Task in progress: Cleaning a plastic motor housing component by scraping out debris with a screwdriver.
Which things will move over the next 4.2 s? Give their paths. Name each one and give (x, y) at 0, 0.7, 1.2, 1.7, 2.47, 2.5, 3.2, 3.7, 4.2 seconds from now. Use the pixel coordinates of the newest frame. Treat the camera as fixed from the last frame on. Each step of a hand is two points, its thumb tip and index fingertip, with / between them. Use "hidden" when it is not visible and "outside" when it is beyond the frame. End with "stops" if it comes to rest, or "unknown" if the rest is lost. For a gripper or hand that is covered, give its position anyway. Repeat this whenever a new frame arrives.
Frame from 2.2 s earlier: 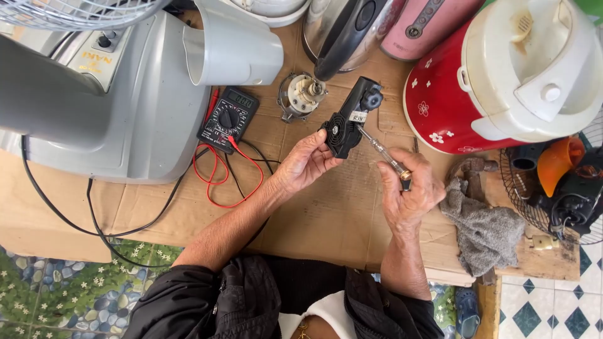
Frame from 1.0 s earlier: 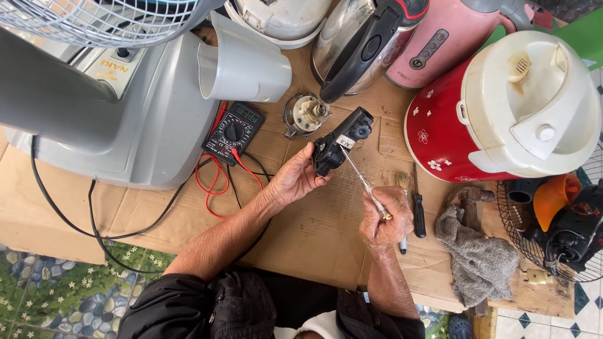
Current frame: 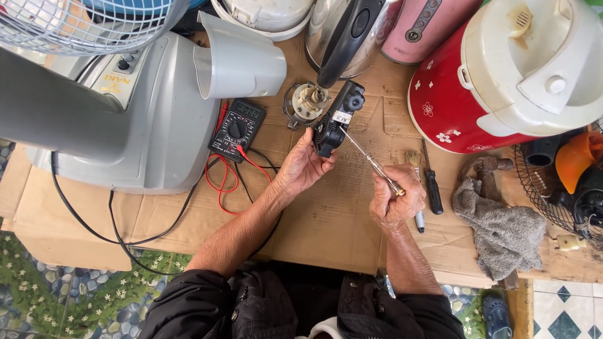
clear-handled screwdriver with brass cap: (372, 162) (378, 159) (391, 160) (389, 158) (398, 159) (398, 159) (391, 155) (392, 144) (388, 150)
right hand: (376, 176)/(385, 170) (380, 169)/(389, 165) (402, 174)/(407, 167) (394, 171)/(401, 165) (407, 169)/(413, 163) (408, 170)/(412, 163) (404, 165)/(408, 161) (411, 161)/(413, 153) (409, 160)/(410, 155)

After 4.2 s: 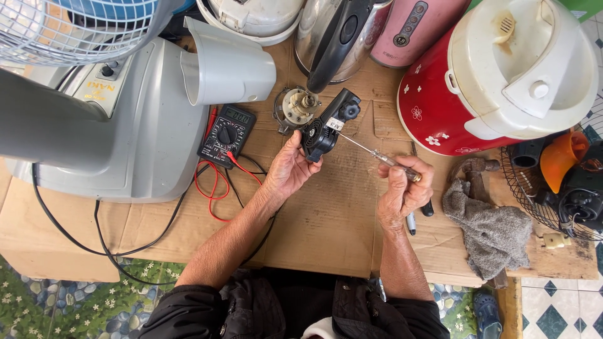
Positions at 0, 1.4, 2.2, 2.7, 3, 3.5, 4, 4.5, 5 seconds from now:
black plastic motor housing: (329, 125) (333, 128) (333, 127) (339, 132) (341, 138) stops
clear-handled screwdriver with brass cap: (379, 155) (374, 162) (367, 171) (388, 161) (395, 158) (404, 154) (370, 176) (364, 163) (384, 161)
left hand: (297, 130)/(314, 143) (299, 135)/(313, 145) (299, 135)/(310, 142) (303, 137)/(309, 141) (310, 139)/(312, 140) (309, 140)/(312, 137) (306, 138)/(309, 136) stops
right hand: (400, 165)/(400, 160) (384, 176)/(390, 170) (385, 179)/(388, 174) (396, 175)/(404, 169) (405, 171)/(415, 166) (410, 167)/(419, 163) (378, 182)/(379, 177) (376, 171)/(381, 166) (392, 166)/(398, 163)

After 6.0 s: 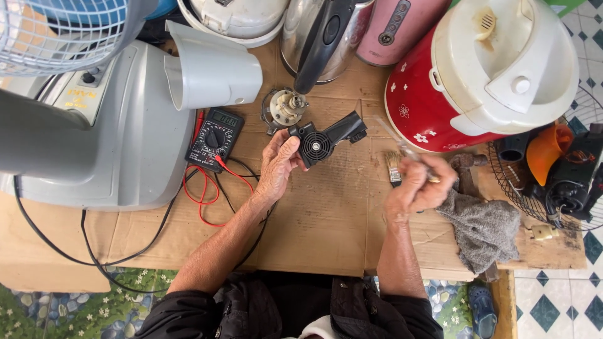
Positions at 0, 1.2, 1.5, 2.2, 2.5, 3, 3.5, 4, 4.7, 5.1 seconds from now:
black plastic motor housing: (328, 138) (323, 133) (324, 138) (321, 138) (320, 139) (320, 137) (325, 135) (339, 137) (338, 138) (341, 147)
clear-handled screwdriver with brass cap: (407, 150) (373, 166) (385, 168) (395, 162) (399, 162) (388, 164) (396, 178) (343, 181) hidden hidden
left hand: (297, 137)/(302, 134) (290, 130)/(306, 147) (291, 128)/(309, 149) (290, 127)/(307, 147) (290, 126)/(307, 147) (290, 128)/(307, 147) (294, 128)/(307, 144) (306, 147)/(312, 148) (304, 142)/(308, 147) (308, 144)/(309, 139)
right hand: (432, 162)/(434, 159) (381, 179)/(387, 174) (403, 182)/(405, 175) (418, 181)/(420, 173) (421, 180)/(423, 171) (407, 182)/(409, 174) (386, 176)/(385, 176) (321, 173)/(332, 160) (330, 168)/(322, 156) (331, 169)/(324, 158)

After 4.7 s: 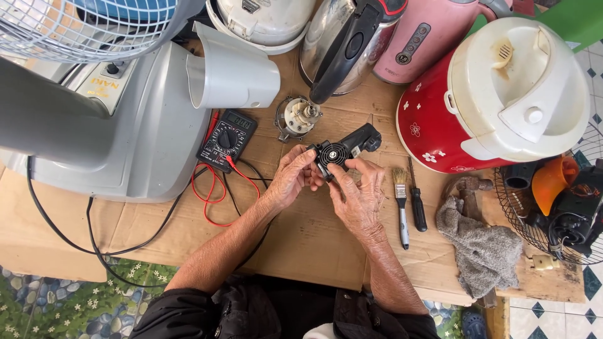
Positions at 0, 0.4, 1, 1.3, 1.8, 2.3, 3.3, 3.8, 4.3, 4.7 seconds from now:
black plastic motor housing: (346, 150) (349, 159) (342, 164) (341, 170) (341, 159) (338, 158) (336, 155) stops
clear-handled screwdriver with brass cap: hidden hidden (353, 178) (351, 178) (361, 181) (375, 177) (358, 181) (364, 174) (374, 170) (372, 167)
left hand: (313, 151)/(315, 157) (317, 153)/(317, 148) (333, 187)/(339, 154) (330, 179)/(337, 161) (325, 171)/(323, 158) (326, 172)/(319, 160) (324, 169)/(314, 159) stops
right hand: (336, 179)/(330, 166) (338, 179)/(331, 168) (344, 176)/(346, 161) (343, 180)/(343, 163) (350, 178)/(351, 165) (382, 191)/(379, 175) (363, 179)/(361, 178) (381, 168)/(381, 168) (379, 170)/(386, 171) (380, 168)/(388, 168)

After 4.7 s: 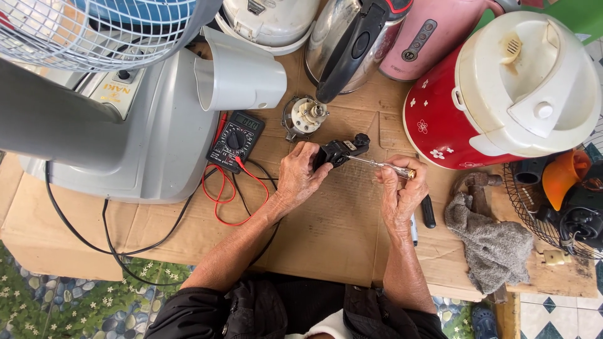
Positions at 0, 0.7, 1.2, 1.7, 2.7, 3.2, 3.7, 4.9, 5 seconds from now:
clear-handled screwdriver with brass cap: (380, 165) (387, 164) (391, 165) (384, 168) (392, 163) (382, 164) (382, 165) (390, 163) (401, 162)
left hand: (328, 165)/(318, 156) (329, 166)/(317, 157) (331, 167)/(319, 158) (329, 166)/(318, 157) (329, 166)/(317, 155) (330, 166)/(316, 155) (330, 165)/(320, 155) (323, 156)/(317, 147) (322, 154)/(316, 145)
right hand: (387, 166)/(396, 165) (396, 164)/(403, 165) (402, 165)/(406, 166) (392, 167)/(397, 168) (401, 161)/(407, 163) (387, 163)/(394, 162) (398, 162)/(404, 163) (403, 170)/(411, 170) (414, 166)/(422, 167)

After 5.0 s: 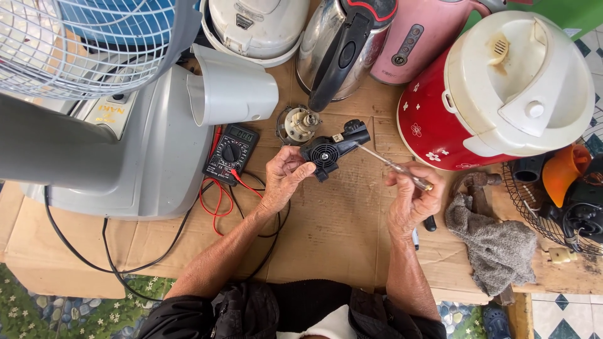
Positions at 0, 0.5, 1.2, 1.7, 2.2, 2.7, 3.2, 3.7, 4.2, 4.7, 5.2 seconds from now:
black plastic motor housing: (335, 150) (334, 148) (339, 151) (338, 152) (337, 151) (336, 148) (335, 150) (341, 158) (344, 166) stops
clear-handled screwdriver with brass cap: (395, 167) (395, 167) (414, 164) (417, 162) (411, 164) (412, 164) (413, 163) (411, 161) (412, 161) (401, 159) (391, 160)
left hand: (317, 162)/(311, 153) (315, 161)/(310, 152) (319, 167)/(310, 155) (321, 169)/(313, 158) (318, 167)/(310, 157) (315, 160)/(309, 155) (313, 159)/(310, 155) (315, 167)/(313, 160) (320, 174)/(317, 161) (322, 174)/(321, 159) (315, 171)/(317, 156)
right hand: (408, 171)/(417, 171) (415, 172)/(422, 171) (431, 172)/(436, 173) (436, 173)/(439, 172) (428, 168)/(432, 170) (434, 172)/(437, 173) (430, 168)/(433, 167) (429, 164)/(430, 161) (433, 163)/(433, 161) (415, 161)/(409, 157) (407, 161)/(400, 159)

